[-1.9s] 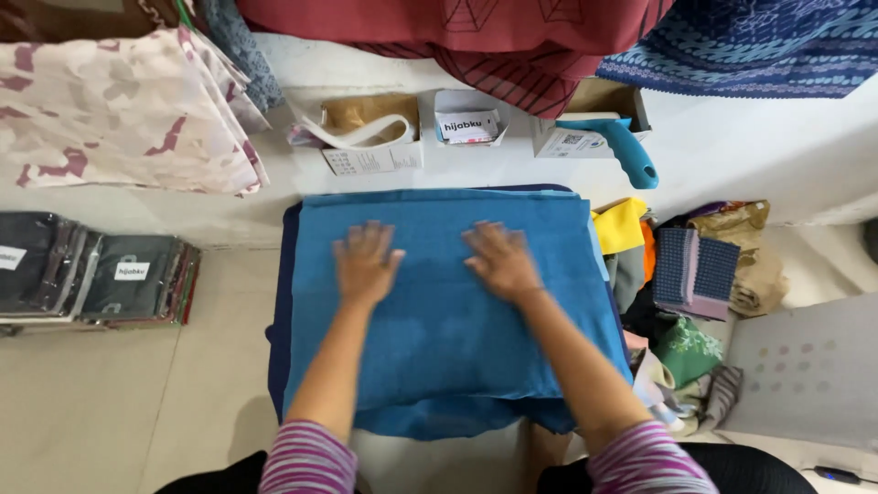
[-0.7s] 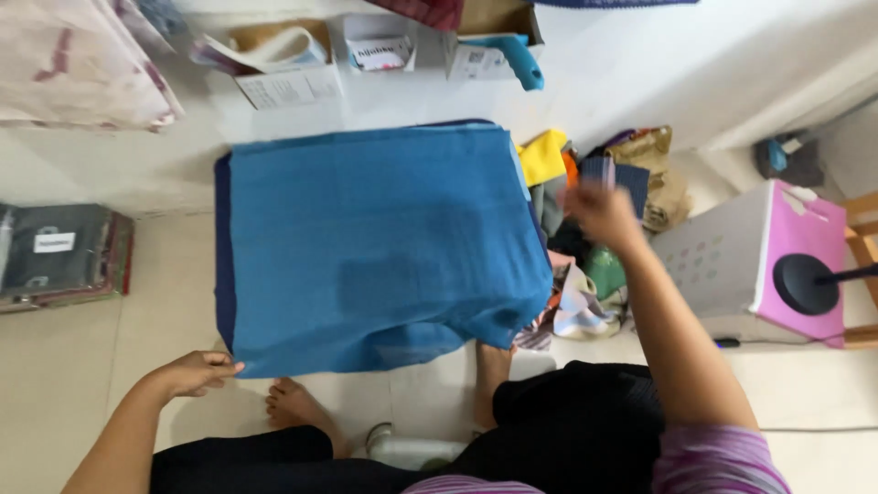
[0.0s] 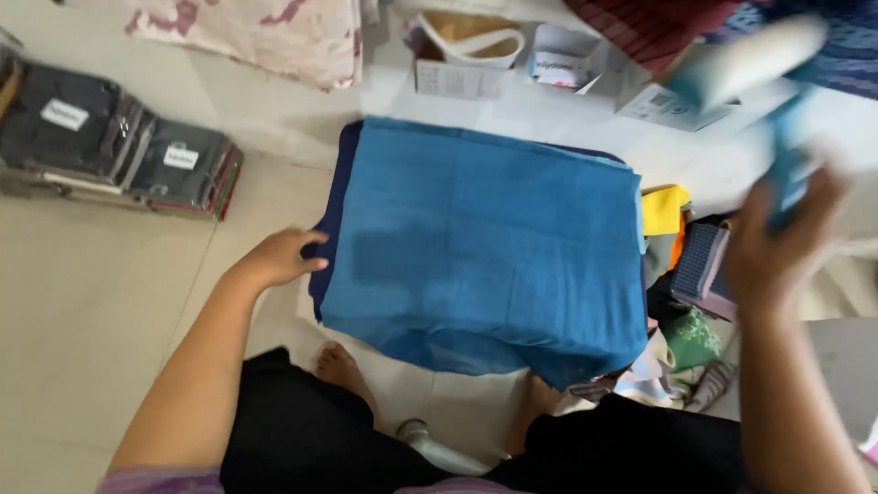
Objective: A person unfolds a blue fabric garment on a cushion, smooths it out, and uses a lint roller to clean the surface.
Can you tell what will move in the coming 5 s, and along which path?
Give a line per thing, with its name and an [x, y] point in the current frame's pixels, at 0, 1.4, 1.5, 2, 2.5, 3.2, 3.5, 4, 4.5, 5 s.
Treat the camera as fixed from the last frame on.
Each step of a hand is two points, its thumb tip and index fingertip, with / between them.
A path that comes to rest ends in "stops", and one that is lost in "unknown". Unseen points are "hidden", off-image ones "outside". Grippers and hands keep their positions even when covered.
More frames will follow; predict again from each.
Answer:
blue-handled lint roller: [771, 110] [482, 221] [441, 207] [646, 263] [485, 167] [624, 314] [608, 185] [624, 333] [754, 117] [695, 99]
left hand: [325, 263]/[327, 239] [376, 226]/[374, 198] [379, 213]/[378, 190] [377, 220]/[372, 193] [424, 207]/[418, 180] [427, 211]/[422, 183] [424, 210]/[421, 182] [425, 210]/[420, 182] [420, 205]/[413, 176] [375, 210]/[367, 180]
right hand: [780, 183]/[794, 166] [506, 236]/[493, 217] [463, 219]/[450, 200] [674, 283]/[666, 258] [501, 185]/[492, 159] [632, 341]/[640, 315] [607, 206]/[622, 186] [628, 370]/[638, 344] [770, 167]/[800, 139] [717, 109]/[724, 101]

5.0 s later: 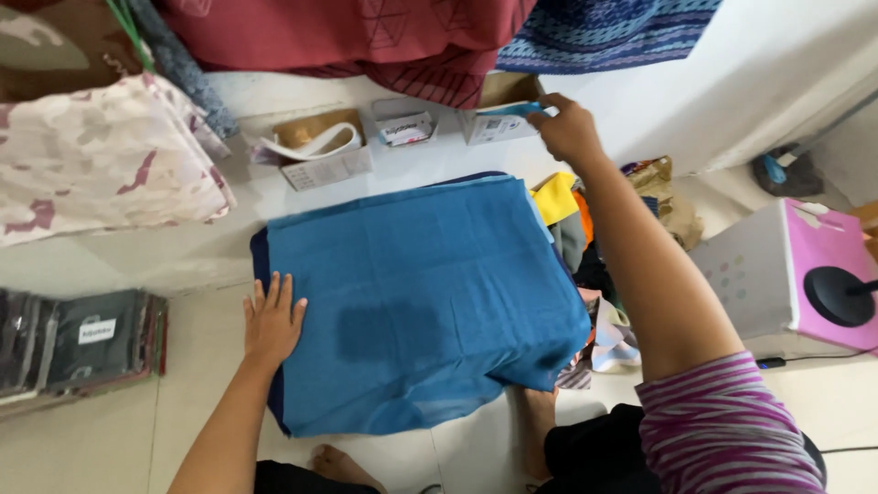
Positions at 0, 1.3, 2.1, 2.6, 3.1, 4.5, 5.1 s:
blue fabric garment: [414, 302] [416, 291] [423, 297] [430, 299] [430, 304] [421, 282] [426, 289]
blue-handled lint roller: [519, 110] hidden [542, 113] stops
left hand: [304, 300]/[287, 276] [313, 434]/[307, 438] [305, 443]/[299, 442] [280, 382]/[282, 391] [329, 442]/[321, 433] [254, 225]/[254, 236] [275, 245]/[266, 248]
right hand: [532, 113]/[537, 104] [586, 339]/[588, 324] [583, 354]/[573, 344] [591, 303]/[584, 298] [578, 351]/[570, 337] [557, 171]/[559, 172] [523, 183]/[532, 183]

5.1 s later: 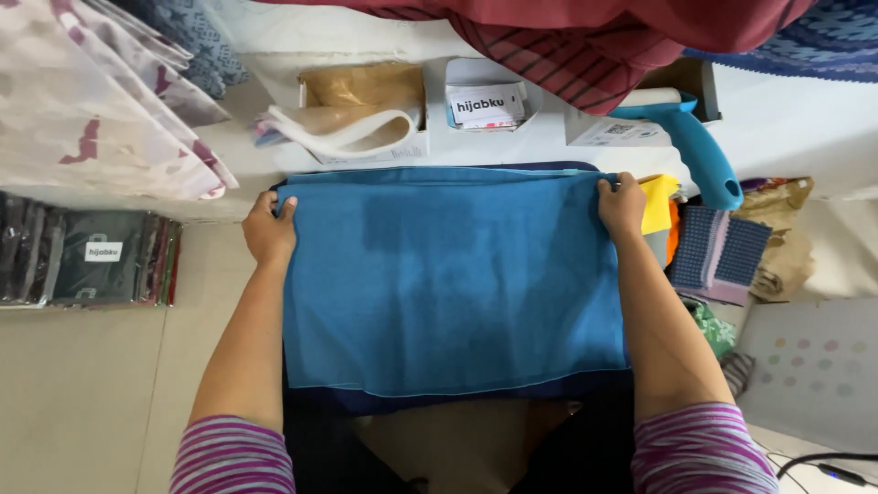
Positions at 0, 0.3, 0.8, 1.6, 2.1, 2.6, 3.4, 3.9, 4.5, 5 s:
blue-handled lint roller: [679, 126] [679, 126] [679, 126] [679, 126] [679, 126] [679, 126] [672, 125] [678, 196] [409, 354] [601, 345]
left hand: [291, 199]/[281, 200] [299, 219]/[264, 198] [299, 324]/[275, 302] [293, 356]/[274, 343] [275, 363]/[264, 344] [270, 385]/[270, 367] [286, 300]/[272, 275] [279, 347]/[274, 300] [303, 368]/[297, 294] [310, 351]/[295, 281]
right hand: [602, 181]/[612, 182] [611, 185]/[627, 179] [611, 337]/[621, 342] [605, 349]/[626, 322] [616, 347]/[627, 320] [631, 366]/[643, 335] [664, 134]/[700, 111] [715, 273]/[768, 251] [445, 354]/[422, 337] [639, 363]/[624, 327]

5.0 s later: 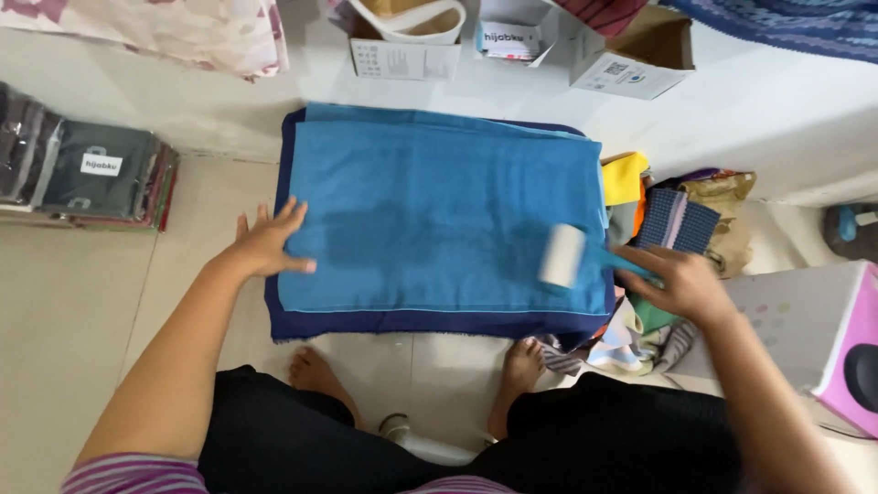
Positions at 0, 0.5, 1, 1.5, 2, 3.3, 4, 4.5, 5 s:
blue-handled lint roller: [590, 259] [434, 208] [610, 250] [440, 178] [606, 270] [565, 168] [645, 269] [697, 29] [668, 74]
left hand: [316, 268]/[305, 203] [338, 206]/[332, 180] [343, 207]/[334, 180] [366, 210]/[360, 178] stops
right hand: [619, 280]/[609, 249] [455, 215]/[442, 199] [636, 269]/[631, 250] [457, 187]/[451, 170] [624, 292]/[624, 269] [565, 186]/[577, 171] [665, 295]/[672, 280] [740, 45]/[736, 34] [736, 82]/[721, 82]

